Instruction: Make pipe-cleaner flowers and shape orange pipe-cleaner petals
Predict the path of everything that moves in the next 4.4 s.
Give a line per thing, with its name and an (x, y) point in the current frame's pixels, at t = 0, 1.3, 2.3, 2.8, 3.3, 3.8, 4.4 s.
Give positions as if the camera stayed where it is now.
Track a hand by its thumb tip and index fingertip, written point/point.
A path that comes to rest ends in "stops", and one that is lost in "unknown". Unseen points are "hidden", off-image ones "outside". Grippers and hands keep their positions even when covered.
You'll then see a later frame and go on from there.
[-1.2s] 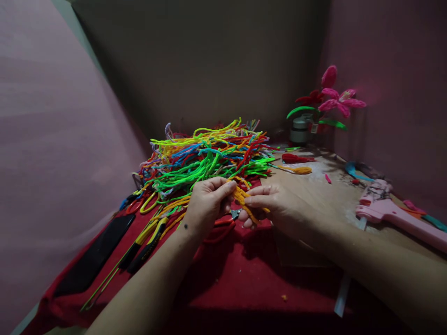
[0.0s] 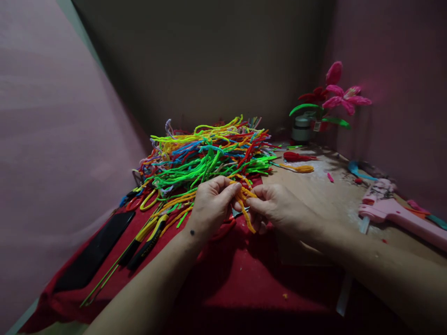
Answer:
orange pipe-cleaner petal: (244, 196) (242, 193) (240, 193) (240, 191) (242, 192) (253, 181) (255, 177)
left hand: (242, 185)/(241, 193) (242, 184)/(243, 191) (238, 179)/(231, 191) (238, 179)/(233, 186) (239, 179)/(236, 188) (244, 188)/(249, 179) (256, 208)/(268, 211)
right hand: (246, 203)/(248, 213) (243, 197)/(250, 209) (244, 202)/(254, 218) (244, 201)/(251, 217) (241, 201)/(251, 220) (253, 189)/(252, 195) (257, 193)/(264, 198)

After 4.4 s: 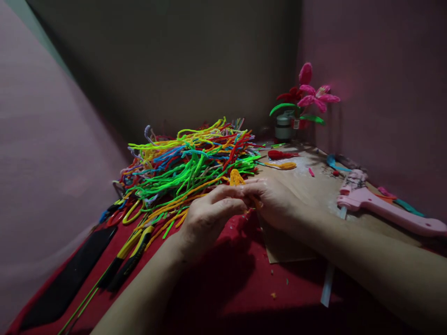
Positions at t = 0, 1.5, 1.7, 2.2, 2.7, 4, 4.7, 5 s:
orange pipe-cleaner petal: (237, 180) (232, 189) (233, 184) (234, 185) (234, 186) (236, 197) (241, 193) (237, 191)
left hand: (239, 211)/(251, 212) (231, 202)/(231, 190) (230, 197)/(225, 192) (237, 199)/(228, 200) (243, 204)/(235, 187) (250, 225)/(245, 187) (239, 196)/(242, 198) (239, 199)/(241, 203)
right hand: (240, 195)/(247, 200) (238, 197)/(241, 207) (238, 194)/(240, 202) (234, 192)/(239, 204) (232, 197)/(232, 202) (233, 189)/(238, 193) (237, 181)/(243, 188) (235, 192)/(240, 187)

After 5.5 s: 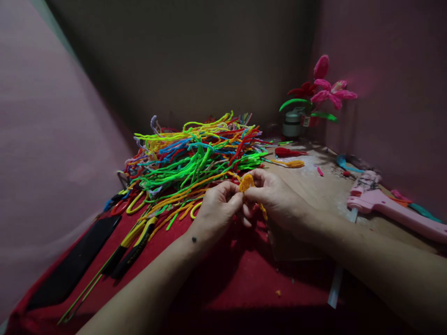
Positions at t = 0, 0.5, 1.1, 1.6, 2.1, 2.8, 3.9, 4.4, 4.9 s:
orange pipe-cleaner petal: (247, 183) (247, 188) (236, 178) (234, 178) (236, 181) (244, 184) (246, 189) stops
left hand: (250, 194)/(247, 198) (243, 204)/(245, 204) (231, 191)/(231, 189) (236, 193)/(233, 191) (239, 193)/(237, 193) (238, 189)/(242, 187) (227, 187)/(230, 187) (251, 198)/(246, 189) (250, 200)/(244, 206)
right hand: (244, 198)/(245, 185) (246, 201)/(242, 189) (239, 188)/(246, 184) (241, 186)/(245, 186) (241, 192)/(243, 198) (244, 172)/(244, 182) (241, 179)/(246, 186) (245, 179)/(248, 185) (245, 179)/(247, 184)

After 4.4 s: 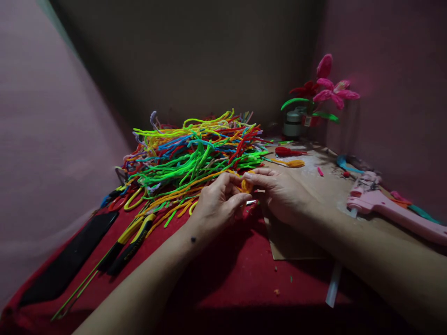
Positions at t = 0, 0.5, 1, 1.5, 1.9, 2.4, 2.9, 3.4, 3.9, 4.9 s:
orange pipe-cleaner petal: (245, 185) (245, 186) (243, 187) (245, 190) (238, 180) (236, 176) (236, 173) (240, 177) (239, 177) (237, 170)
left hand: (251, 196)/(246, 187) (250, 198)/(243, 204) (250, 197)/(238, 205) (253, 201)/(239, 208) (247, 194)/(238, 203) (244, 191)/(242, 192) (240, 185)/(239, 192) (239, 191)/(243, 195) (243, 192)/(245, 192) (240, 180)/(239, 183)
right hand: (246, 176)/(248, 183) (246, 177)/(248, 181) (244, 175)/(250, 184) (242, 176)/(251, 187) (243, 176)/(241, 186) (241, 181)/(241, 186) (239, 185)/(244, 194) (244, 188)/(244, 192) (247, 189)/(247, 193) (240, 187)/(239, 189)

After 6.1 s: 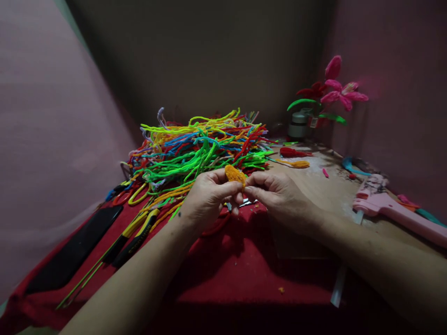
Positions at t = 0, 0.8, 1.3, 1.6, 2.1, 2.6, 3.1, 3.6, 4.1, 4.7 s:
orange pipe-cleaner petal: (235, 175) (237, 183) (240, 180) (240, 177) (238, 178) (240, 186) (241, 182) (239, 176) (239, 178) (239, 189)
left hand: (246, 186)/(246, 184) (239, 176)/(234, 181) (240, 172)/(238, 178) (247, 179)/(243, 179) (247, 183)/(245, 184) (239, 173)/(234, 180) (240, 172)/(246, 177) (250, 177)/(245, 190) (250, 182)/(245, 189) (240, 172)/(239, 183)
right hand: (245, 188)/(244, 199) (243, 194)/(249, 204) (247, 190)/(251, 201) (249, 190)/(250, 200) (249, 196)/(250, 203) (245, 197)/(255, 205) (246, 193)/(252, 204) (244, 192)/(249, 204) (247, 195)/(251, 202) (245, 199)/(253, 207)

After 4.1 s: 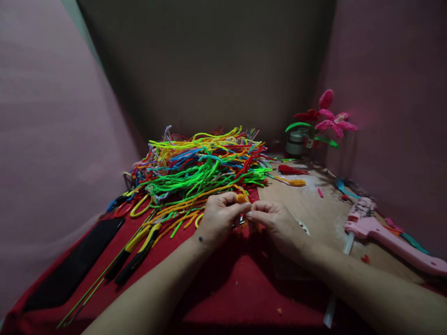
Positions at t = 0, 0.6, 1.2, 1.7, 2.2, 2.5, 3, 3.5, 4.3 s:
orange pipe-cleaner petal: (242, 199) (242, 210) (246, 205) (245, 206) (245, 207) (245, 197) (253, 191) (256, 186) (262, 181)
left hand: (252, 204)/(247, 210) (243, 193)/(242, 203) (247, 197)/(246, 205) (243, 202)/(247, 203) (244, 197)/(244, 202) (240, 187)/(240, 193) (252, 205)/(250, 212) (246, 193)/(242, 208) (270, 207)/(267, 219)
right hand: (249, 216)/(253, 223) (247, 220)/(255, 229) (248, 215)/(257, 223) (246, 216)/(255, 225) (247, 214)/(257, 226) (248, 208)/(254, 219) (252, 201)/(260, 210) (253, 197)/(260, 208) (257, 191)/(256, 192)

